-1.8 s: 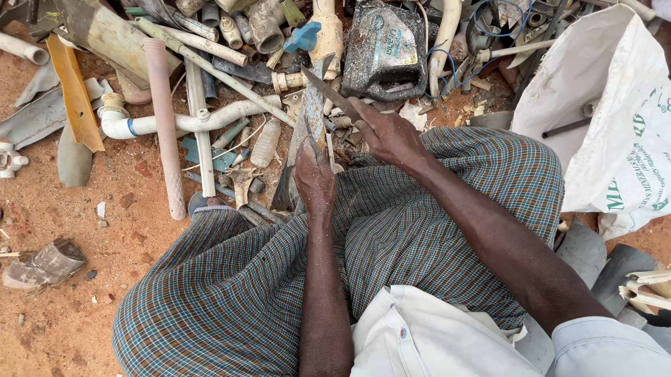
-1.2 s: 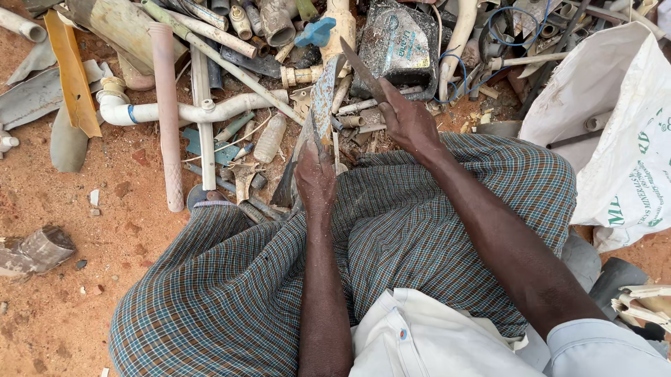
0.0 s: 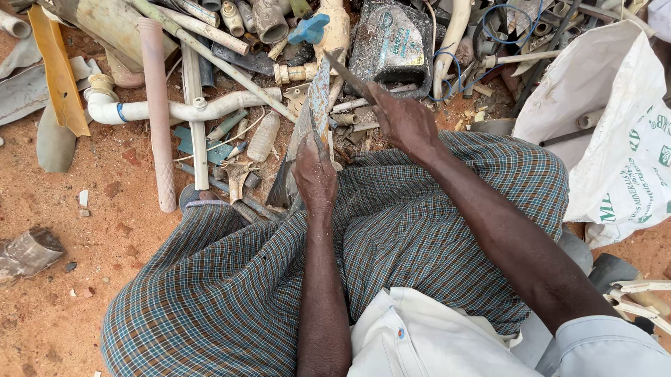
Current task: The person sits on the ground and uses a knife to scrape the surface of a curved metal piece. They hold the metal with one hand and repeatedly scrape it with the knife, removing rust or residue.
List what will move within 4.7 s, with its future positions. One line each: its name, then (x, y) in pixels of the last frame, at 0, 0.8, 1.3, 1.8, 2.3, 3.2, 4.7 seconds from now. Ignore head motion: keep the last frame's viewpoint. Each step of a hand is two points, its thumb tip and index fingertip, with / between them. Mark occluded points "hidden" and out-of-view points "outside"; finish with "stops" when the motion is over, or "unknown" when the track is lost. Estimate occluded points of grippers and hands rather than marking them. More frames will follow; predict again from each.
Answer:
curved blue piece with rusty brown residue: (316, 109) (315, 106) (307, 104) (314, 107) (313, 108) (296, 106) (277, 111)
knife with green handle: (369, 92) (373, 88) (368, 91) (369, 94) (377, 92) (357, 105) (322, 148)
left hand: (324, 150)/(304, 139) (320, 148)/(300, 140) (312, 150)/(291, 142) (320, 146)/(304, 139) (320, 146)/(301, 138) (297, 147)/(297, 143) (281, 159)/(246, 146)
right hand: (377, 108)/(373, 80) (376, 105)/(369, 80) (375, 105)/(371, 105) (384, 109)/(372, 86) (396, 102)/(374, 79) (368, 122)/(359, 92) (328, 156)/(317, 133)

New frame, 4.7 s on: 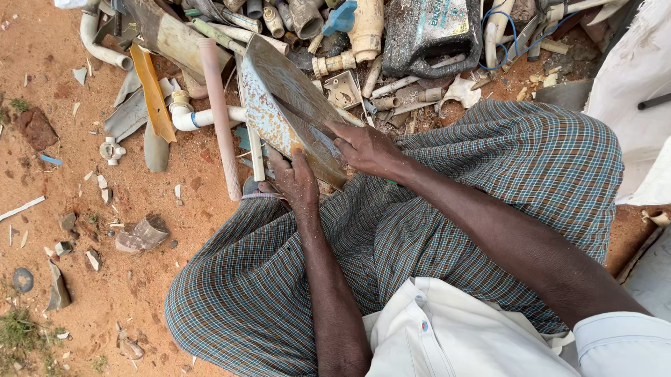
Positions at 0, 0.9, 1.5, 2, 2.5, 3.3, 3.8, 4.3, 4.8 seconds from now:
curved blue piece with rusty brown residue: (288, 107) (257, 113) (250, 124) (248, 120) (251, 119) (256, 116) (261, 117) (255, 112) (254, 116)
knife with green handle: (335, 136) (339, 143) (331, 170) (329, 161) (352, 110) (343, 134) (352, 139) (341, 152) (332, 167)
left hand: (296, 152)/(266, 143) (239, 145)/(243, 139) (239, 149)/(238, 142) (233, 155)/(229, 144) (246, 151)/(240, 146) (246, 145)/(245, 139) (244, 146)/(240, 141) (242, 149)/(246, 141) (247, 160)/(249, 147)
right hand: (340, 144)/(330, 122) (351, 152)/(334, 131) (347, 174)/(326, 159) (348, 169)/(328, 151) (353, 122)/(349, 102) (353, 142)/(342, 127) (355, 146)/(348, 137) (351, 157)/(339, 143) (343, 175)/(331, 162)

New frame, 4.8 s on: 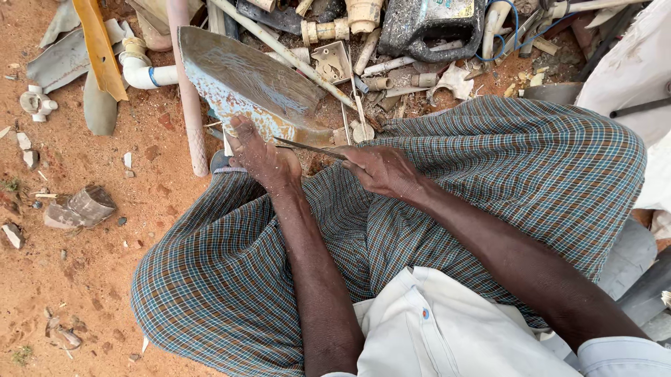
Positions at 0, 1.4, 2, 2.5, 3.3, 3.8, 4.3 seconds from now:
knife with green handle: (342, 157) (350, 139) (351, 154) (347, 157) (344, 157) (347, 132) (335, 163)
right hand: (352, 167)/(341, 151) (359, 141)/(351, 130) (355, 158)/(348, 150) (354, 167)/(348, 157) (349, 163)/(346, 157) (354, 134)/(347, 126) (344, 171)/(336, 161)

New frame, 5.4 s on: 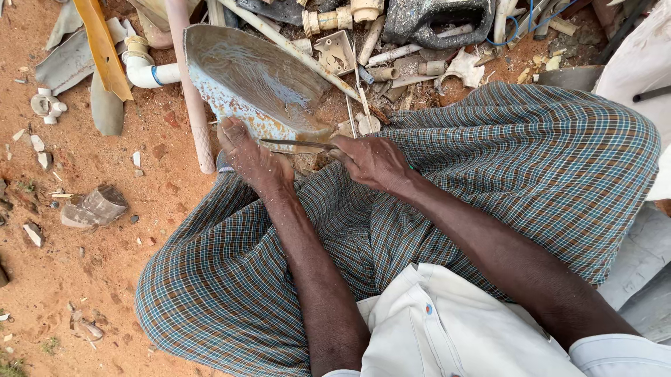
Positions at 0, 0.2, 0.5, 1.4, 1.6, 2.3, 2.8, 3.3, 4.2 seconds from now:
knife with green handle: (330, 148) (350, 110) (327, 159) (335, 95) (319, 77) (310, 81) (347, 88) (363, 108) (347, 97)
left hand: (226, 124)/(226, 115) (229, 126)/(228, 117) (231, 128)/(230, 118) (221, 138)/(229, 103) (214, 117)/(229, 97) (216, 120)/(224, 103) stops
right hand: (338, 157)/(332, 153) (357, 124)/(355, 111) (334, 166)/(336, 159) (343, 111)/(320, 90) (343, 81)/(312, 77) (334, 69)/(302, 77) (364, 76)/(329, 84) (374, 106)/(348, 115) (363, 76)/(322, 96)

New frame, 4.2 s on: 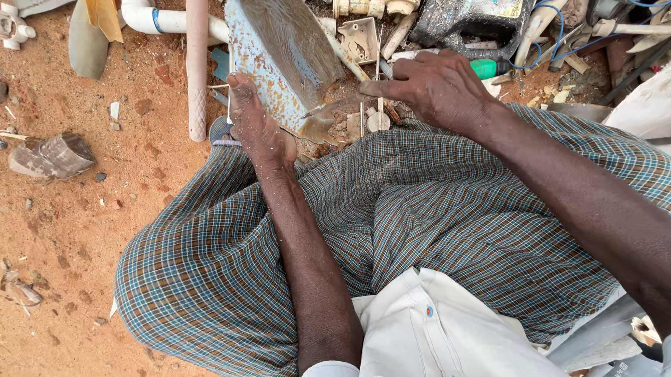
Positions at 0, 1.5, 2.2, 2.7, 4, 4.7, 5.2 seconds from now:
curved blue piece with rusty brown residue: (281, 63) (282, 65) (275, 49) (275, 67) (262, 84) (252, 81) (247, 83)
knife with green handle: (380, 93) (391, 99) (388, 114) (359, 151) (332, 150) (339, 143) (328, 151)
left hand: (232, 91)/(241, 75) (236, 98)/(241, 79) (226, 96)/(237, 73) (235, 100)/(238, 89) (224, 133)/(231, 131) (235, 143)/(231, 138) (224, 140)/(226, 132)
right hand: (400, 74)/(353, 87) (390, 96)/(366, 95) (406, 118)/(375, 107) (368, 168)/(362, 147) (346, 165)/(340, 151) (347, 158)/(340, 151) (348, 162)/(345, 159)

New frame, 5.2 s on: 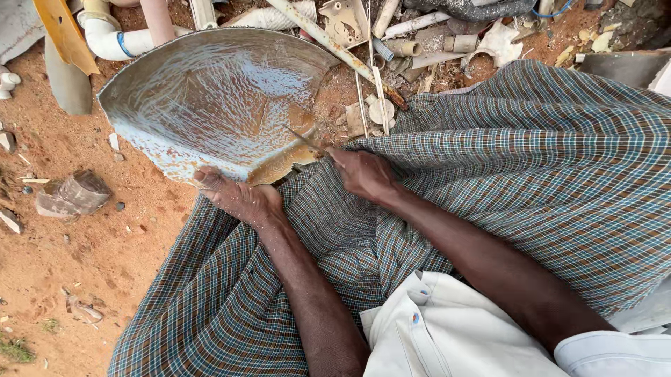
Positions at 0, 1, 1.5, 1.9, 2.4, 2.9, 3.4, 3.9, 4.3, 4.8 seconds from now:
curved blue piece with rusty brown residue: (215, 105) (213, 99) (226, 91) (237, 95) (234, 89) (232, 97) (238, 94) (236, 92) stops
knife with green handle: (323, 152) (319, 155) (321, 151) (339, 157) (342, 147) (324, 159) (348, 149) (332, 152) stops
left hand: (202, 179)/(208, 161) (205, 172)/(208, 156) (216, 165)/(216, 153) (221, 167)/(223, 155) (221, 169)/(217, 162) (219, 172)/(220, 162) (221, 170)/(225, 160) (218, 172)/(221, 158) stops
right hand: (346, 161)/(342, 156) (333, 167)/(325, 150) (337, 163)/(340, 160) (348, 169)/(340, 159) (352, 164)/(346, 153) (347, 164)/(338, 152) (355, 159)/(348, 151) (348, 155)/(356, 171) (358, 158)/(346, 143) (355, 160)/(345, 145)

